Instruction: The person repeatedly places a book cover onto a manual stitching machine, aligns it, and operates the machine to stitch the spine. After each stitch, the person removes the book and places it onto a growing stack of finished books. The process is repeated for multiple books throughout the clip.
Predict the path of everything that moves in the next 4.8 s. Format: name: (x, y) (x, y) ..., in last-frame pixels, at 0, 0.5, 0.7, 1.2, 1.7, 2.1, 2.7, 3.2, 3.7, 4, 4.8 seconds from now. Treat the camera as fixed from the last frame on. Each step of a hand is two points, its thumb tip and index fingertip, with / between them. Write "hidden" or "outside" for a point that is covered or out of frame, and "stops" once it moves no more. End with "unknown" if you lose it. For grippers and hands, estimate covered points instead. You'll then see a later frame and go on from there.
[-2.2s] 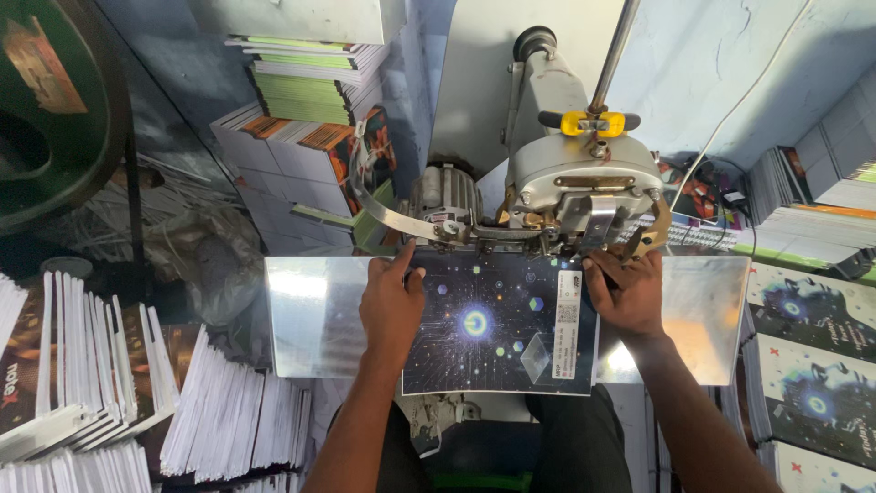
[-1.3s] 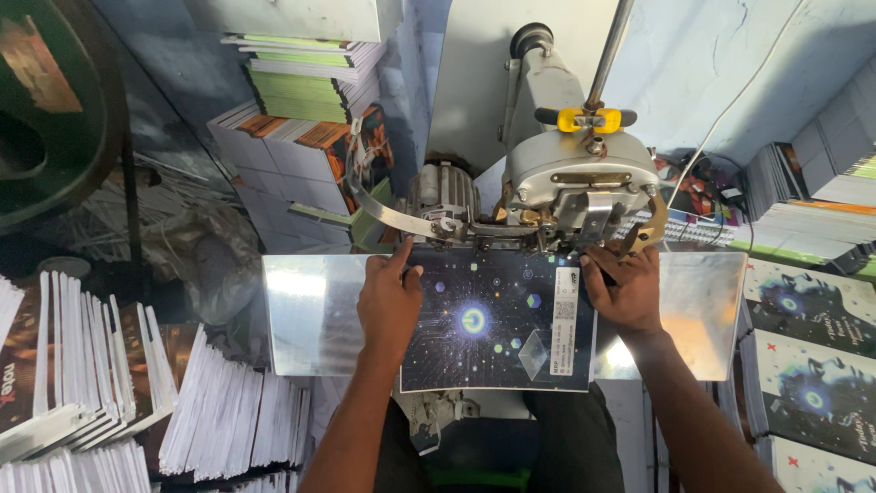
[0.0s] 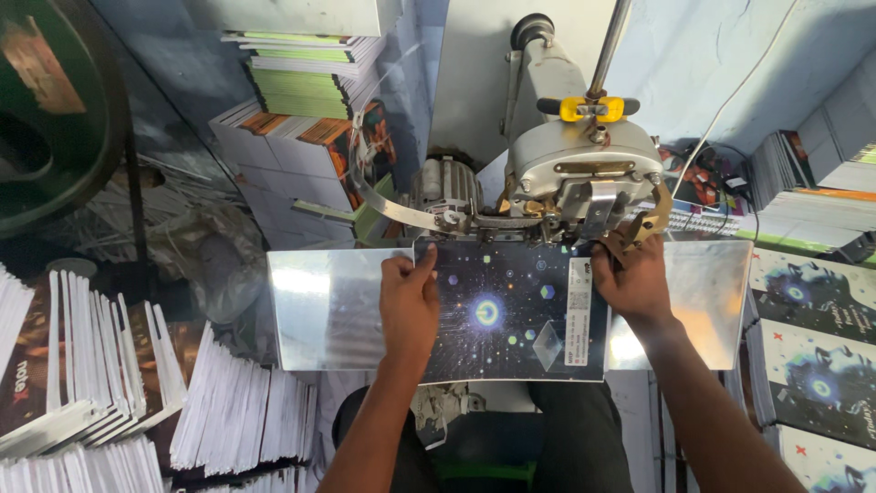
dark blue and white printed notebook: (511, 311) (538, 311) (542, 309) (556, 311) (569, 311) (570, 311) (591, 311) (613, 310) (627, 309) stops
left hand: (429, 279)/(435, 250) (459, 275)/(465, 251) (463, 277)/(469, 251) (478, 277)/(483, 253) (492, 279)/(498, 249) (492, 280)/(497, 249) (511, 281)/(517, 249) (528, 291)/(534, 260) (540, 290)/(548, 262) stops
right hand: (598, 252)/(592, 240) (584, 262)/(589, 239) (589, 261)/(596, 237) (604, 261)/(609, 237) (617, 260)/(619, 236) (616, 262)/(619, 237) (587, 272)/(587, 240) (591, 269)/(599, 241) (602, 268)/(612, 240) stops

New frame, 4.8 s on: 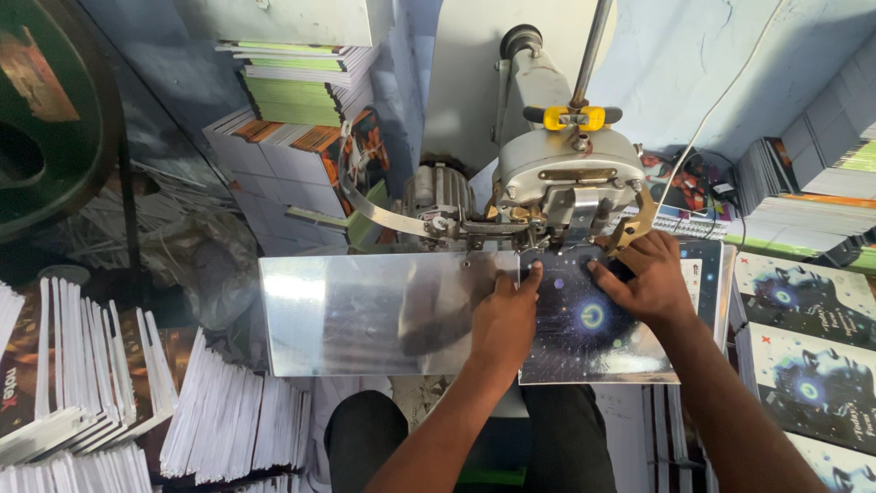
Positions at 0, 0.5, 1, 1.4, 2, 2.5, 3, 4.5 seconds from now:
dark blue and white printed notebook: (619, 312) (633, 316) (690, 314) (752, 320) outside outside outside (786, 396)
left hand: (532, 297)/(539, 267) (535, 307)/(542, 276) (574, 353)/(574, 320) (658, 378)/(652, 349) outside/(830, 286) (750, 274)/(738, 270) (750, 251)/(744, 253) (632, 311)/(624, 294)
right hand: (593, 273)/(599, 244) (628, 282)/(627, 259) (696, 268)/(700, 248) (770, 287)/(788, 278) (847, 354)/(854, 376) (765, 366)/(793, 344) (818, 388)/(810, 343) (770, 443)/(776, 441)

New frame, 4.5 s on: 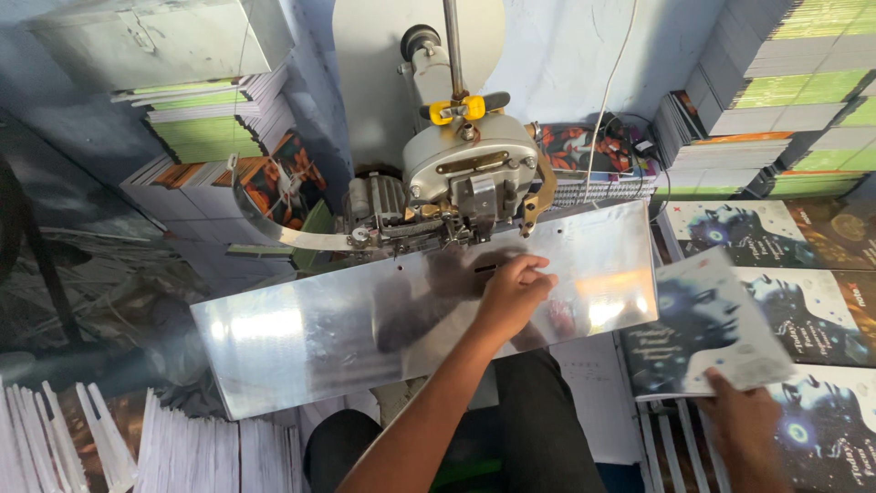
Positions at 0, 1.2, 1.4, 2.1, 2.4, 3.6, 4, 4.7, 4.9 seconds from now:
dark blue and white printed notebook: (701, 329) (579, 360) (579, 360) (579, 360) hidden hidden hidden hidden hidden
left hand: (552, 281)/(546, 265) (530, 293)/(529, 276) (529, 295)/(528, 277) (500, 302)/(493, 277) (370, 351)/(352, 314) outside outside outside outside
right hand: (713, 375)/(720, 372) (689, 292)/(713, 284) (662, 260)/(691, 245) (537, 272)/(537, 246) (511, 278)/(512, 255) (411, 304)/(402, 277) (404, 307)/(399, 280) (354, 335)/(348, 306) (290, 380)/(281, 349)

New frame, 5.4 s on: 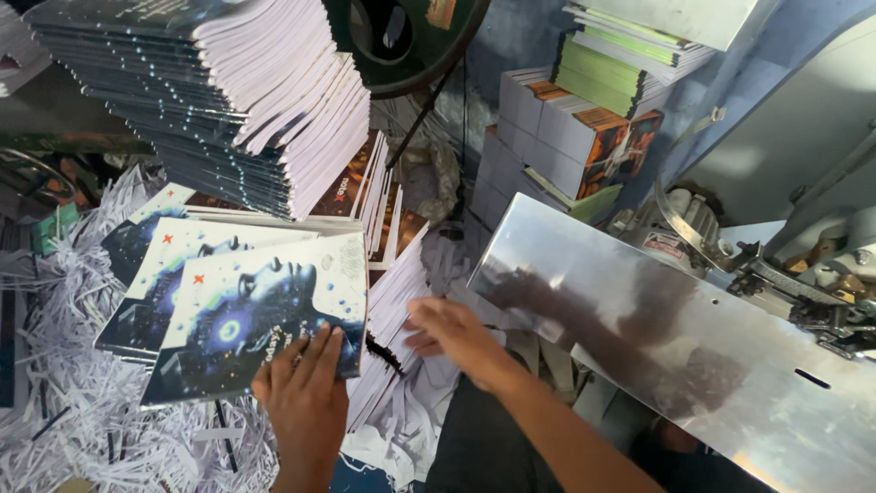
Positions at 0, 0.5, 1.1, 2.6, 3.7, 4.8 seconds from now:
dark blue and white printed notebook: (261, 318) (305, 335) (451, 311) (565, 300) (535, 288) (519, 251)
left hand: (333, 366)/(334, 331) (391, 388)/(387, 350) (469, 268)/(472, 205) (581, 270)/(597, 252) (458, 299)/(463, 275) (397, 227)/(417, 239)
right hand: (416, 305)/(406, 306) (393, 329)/(390, 325) (544, 331)/(529, 306) (635, 346)/(626, 329) (634, 325)/(618, 305) (607, 332)/(597, 315)

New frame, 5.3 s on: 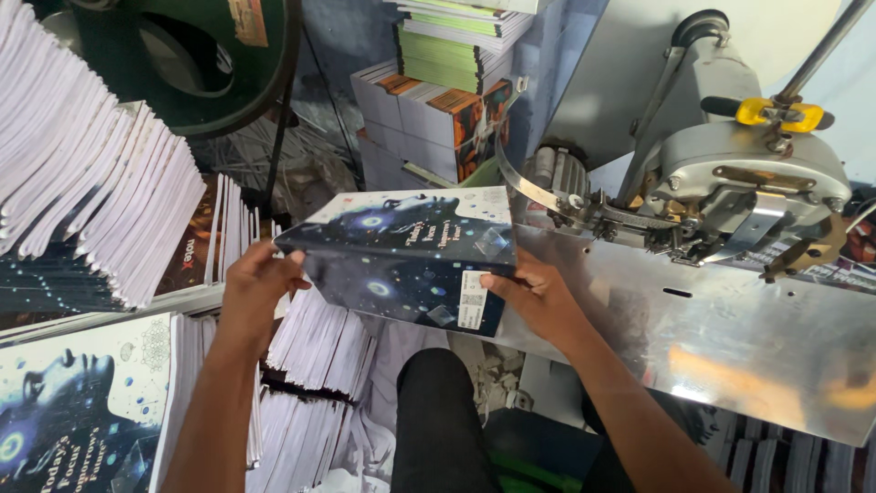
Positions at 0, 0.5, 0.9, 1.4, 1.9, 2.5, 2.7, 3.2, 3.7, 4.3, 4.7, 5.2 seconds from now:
dark blue and white printed notebook: (404, 260) (429, 264) (447, 269) (472, 284) (507, 292) (564, 308) (577, 310) (596, 313) (600, 315) (602, 317) (609, 318) (648, 325)
left hand: (300, 258)/(301, 251) (346, 206)/(345, 210) (379, 204)/(381, 206) (410, 214)/(401, 215) (438, 224)/(421, 228) (490, 238)/(476, 245) (503, 240)/(485, 242) (522, 245)/(503, 243) (527, 248)/(507, 251) (531, 248)/(512, 249) (532, 268)/(536, 244) (565, 274)/(578, 253)
right hand: (488, 283)/(478, 272) (509, 261)/(500, 255) (539, 240)/(537, 259) (558, 260)/(571, 270) (595, 267)/(606, 278) (664, 274)/(675, 281) (680, 280)/(692, 283) (699, 293)/(751, 255) (701, 298)/(723, 263) (704, 301)/(722, 263) (712, 300)/(727, 264) (709, 294)/(728, 260)

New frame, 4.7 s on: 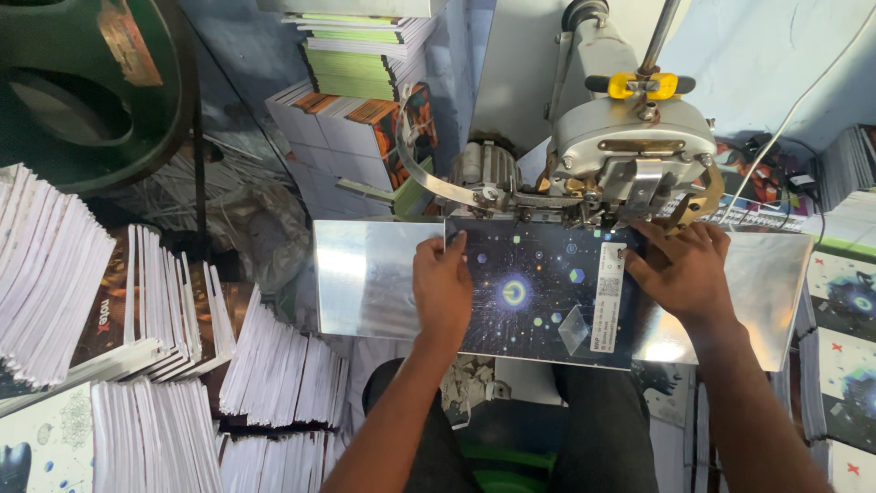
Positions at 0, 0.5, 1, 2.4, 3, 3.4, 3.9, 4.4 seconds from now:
dark blue and white printed notebook: (539, 293) (573, 294) (594, 296) (635, 304) (656, 303) (667, 303) (671, 308) (676, 307)
left hand: (461, 258)/(461, 234) (493, 258)/(500, 237) (513, 260)/(521, 239) (549, 271)/(557, 245) (569, 275)/(566, 246) (583, 278)/(579, 249) (587, 280)/(583, 250) (588, 283)/(585, 248)
right hand: (627, 259)/(634, 224) (621, 255)/(633, 220) (642, 257)/(652, 224) (606, 258)/(625, 232) (620, 260)/(642, 228) (636, 261)/(656, 230) (639, 263)/(660, 231) (651, 268)/(671, 243)

